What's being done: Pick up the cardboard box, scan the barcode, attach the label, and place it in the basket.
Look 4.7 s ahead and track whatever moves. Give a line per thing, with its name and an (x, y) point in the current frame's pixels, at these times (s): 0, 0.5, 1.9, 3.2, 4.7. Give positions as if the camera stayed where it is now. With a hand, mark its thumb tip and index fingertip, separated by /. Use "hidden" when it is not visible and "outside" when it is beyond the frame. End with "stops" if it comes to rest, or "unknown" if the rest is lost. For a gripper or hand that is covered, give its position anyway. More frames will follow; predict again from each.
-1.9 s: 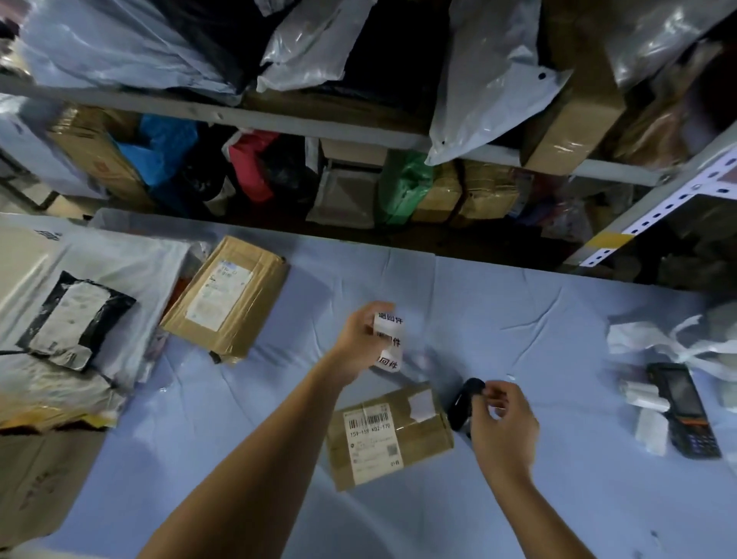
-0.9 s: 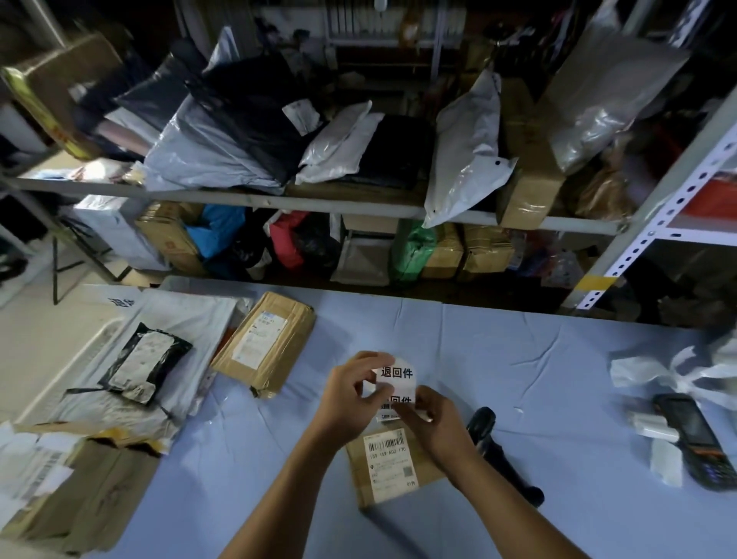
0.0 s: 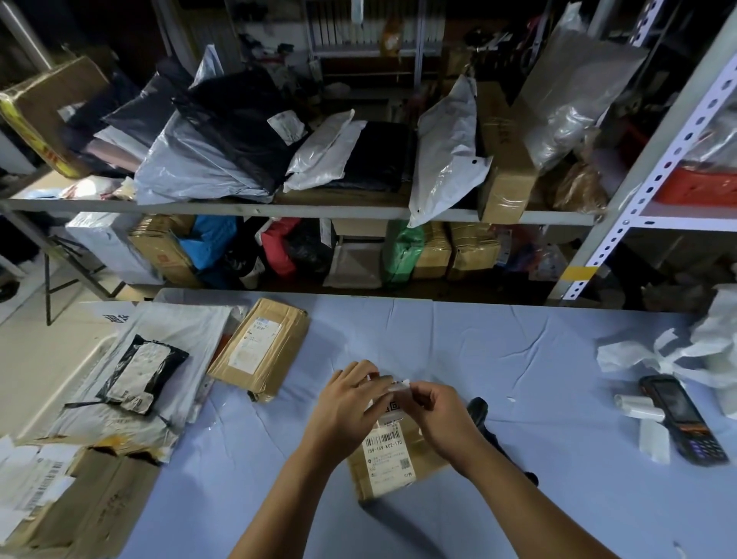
small cardboard box with barcode label: (396, 455) (396, 455) (396, 455) (396, 455) outside
strip of white printed labels: (393, 399) (395, 405) (363, 360) (374, 378) (374, 378)
white sticker with black characters: hidden hidden (394, 382) (432, 451) outside
left hand: (389, 388)/(395, 385) (393, 388)/(387, 400) (402, 385)/(400, 382) (425, 447)/(424, 437) outside
right hand: (395, 386)/(385, 391) (393, 387)/(389, 404) (401, 369)/(408, 359) (438, 443)/(442, 444) outside

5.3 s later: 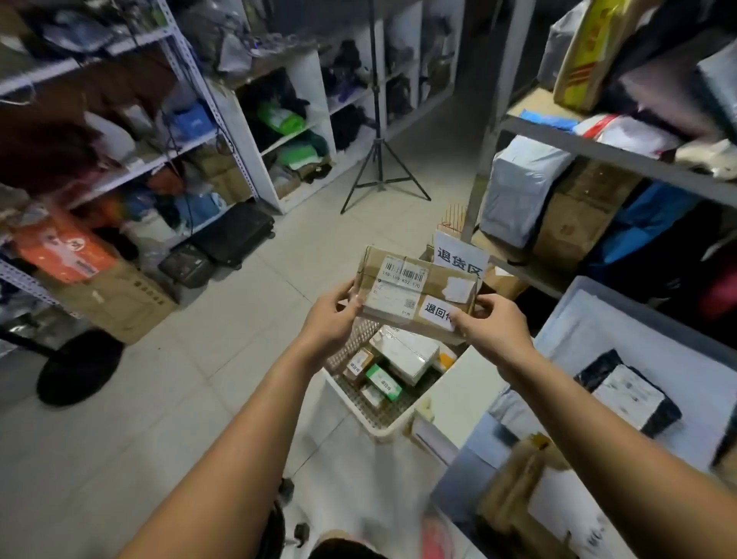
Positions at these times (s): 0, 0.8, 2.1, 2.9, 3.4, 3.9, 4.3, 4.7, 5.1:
small cardboard box with barcode label: (415, 295) (397, 318) (404, 345) (404, 345) (404, 345) hidden hidden hidden hidden
cardboard box covered with white paper patches: outside outside outside (610, 543) outside outside outside outside outside
white sticker with black characters: (438, 312) (401, 329) (406, 353) (406, 353) (406, 353) hidden hidden hidden hidden
left hand: (363, 293)/(365, 274) (378, 316)/(379, 307) (467, 230)/(490, 200) (581, 491)/(537, 467) outside/(736, 504) outside outside outside outside
right hand: (450, 310)/(459, 303) (403, 329)/(420, 332) (512, 260)/(542, 240) outside outside outside outside outside outside

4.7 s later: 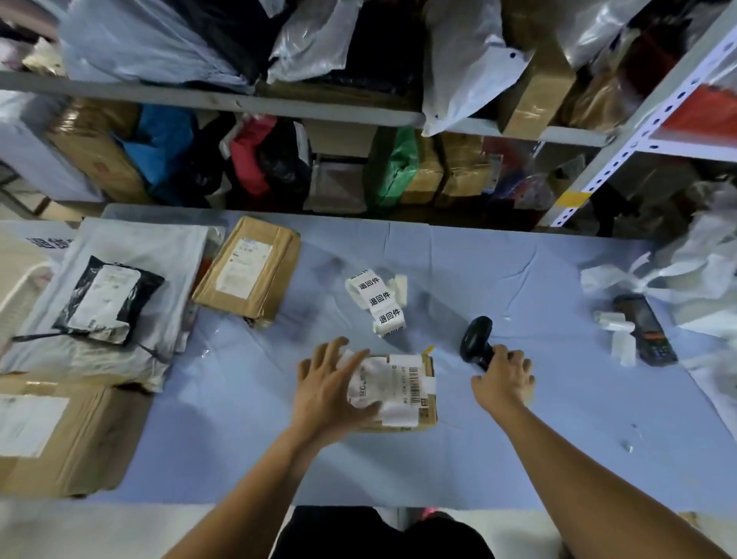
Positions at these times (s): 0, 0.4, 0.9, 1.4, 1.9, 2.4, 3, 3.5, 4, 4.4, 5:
cardboard box covered with white paper patches: (380, 392) (384, 383) stops
black handheld barcode scanner: (484, 350) (475, 339) (502, 340) (519, 342) (487, 346) (480, 361) (492, 367) stops
strip of white printed labels: (378, 300) (378, 300) (378, 300) (378, 300) (378, 303) (380, 293) (394, 307) (386, 315) (390, 324) (390, 324) (386, 272)
left hand: (377, 407)/(367, 354) (414, 415)/(393, 354) (418, 407)/(393, 349) (420, 410)/(394, 349) (370, 285)/(348, 280) (373, 289)/(371, 259) (410, 310)/(401, 267) (416, 316)/(418, 303) (417, 314)/(416, 320) (400, 302)/(405, 309) (393, 318)/(388, 318)
right hand: (480, 375)/(496, 356) (490, 358)/(487, 347) (522, 346)/(536, 347) (530, 349)/(547, 348) (493, 365)/(493, 350) (479, 375)/(485, 348) (408, 299)/(401, 299) (409, 312)/(405, 312) (418, 315)/(408, 316) (422, 315)/(413, 317) (389, 297)/(393, 296)

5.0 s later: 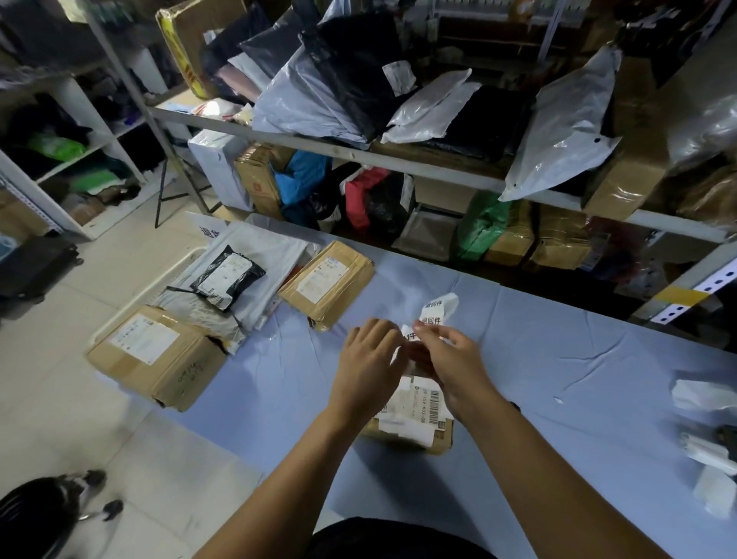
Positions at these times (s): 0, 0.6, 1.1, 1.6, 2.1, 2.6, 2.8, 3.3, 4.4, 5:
cardboard box covered with white paper patches: (408, 414) (408, 414) (408, 414) (408, 414) (404, 408) (318, 390) (224, 393) outside (90, 313) (168, 337)
strip of white printed labels: (434, 313) (431, 337) stops
white sticker with black characters: (409, 337) (377, 391) (357, 409) (355, 408) (364, 414) (269, 416) (158, 429) outside (56, 309) (148, 335)
left hand: (406, 343)/(402, 342) (368, 385)/(363, 373) (351, 400)/(349, 398) (342, 404)/(351, 403) (353, 410)/(360, 403) (251, 416)/(265, 404) (133, 430)/(141, 418) outside (55, 315)/(60, 310) (147, 338)/(149, 337)
right hand: (411, 325)/(418, 327) (387, 392)/(397, 377) (368, 406)/(369, 401) (369, 411)/(370, 403) (419, 417)/(443, 405) (344, 393)/(369, 376) (251, 391)/(281, 369) outside (90, 317)/(113, 315) (171, 343)/(181, 343)

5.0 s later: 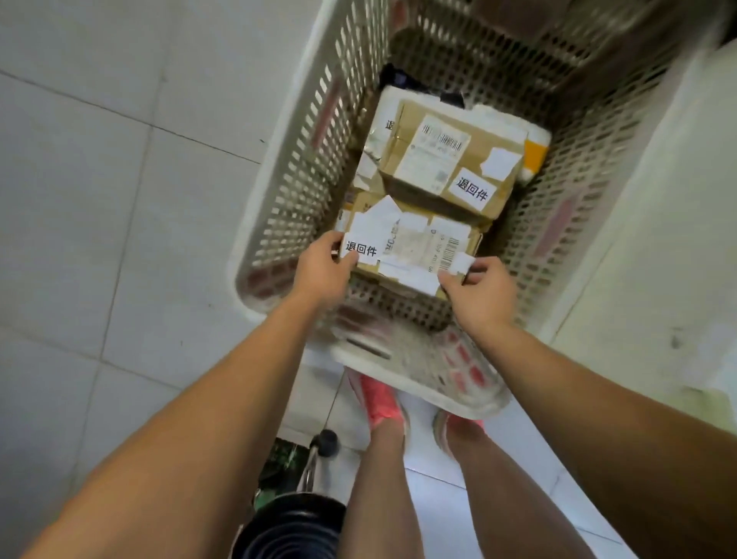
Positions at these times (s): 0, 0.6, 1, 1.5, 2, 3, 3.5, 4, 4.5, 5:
white sticker with black characters: (362, 249) (369, 265) (369, 265) hidden hidden hidden hidden hidden hidden hidden
left hand: (356, 253)/(347, 241) (379, 237)/(386, 127) unknown
right hand: (441, 271)/(467, 268) (550, 282)/(559, 213) unknown

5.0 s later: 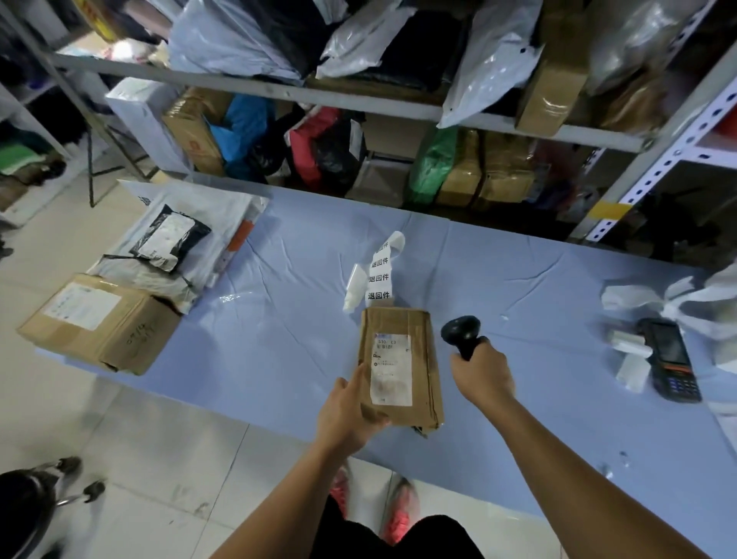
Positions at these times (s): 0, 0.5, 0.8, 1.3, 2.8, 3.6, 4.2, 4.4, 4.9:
black handheld barcode scanner: (465, 338) (450, 358) (449, 362) (454, 368) (471, 331) stops
strip of white printed labels: (379, 274) (379, 274) (379, 274) (379, 274) (379, 271) (362, 271) (357, 276) stops
left hand: (391, 420)/(373, 367) (398, 413)/(371, 357) (398, 413)/(370, 358) (396, 414)/(369, 358) (353, 318)/(352, 307) (346, 254)/(348, 239) (355, 256)/(359, 255) (353, 263)/(356, 257) (345, 264)/(345, 264)
right hand: (457, 355)/(467, 356) (433, 354)/(438, 374) (430, 359)/(434, 378) (432, 362)/(438, 384) (392, 249)/(398, 246) (367, 279)/(365, 275) (357, 255)/(352, 261) (358, 257)/(353, 258) (354, 267)/(349, 265)

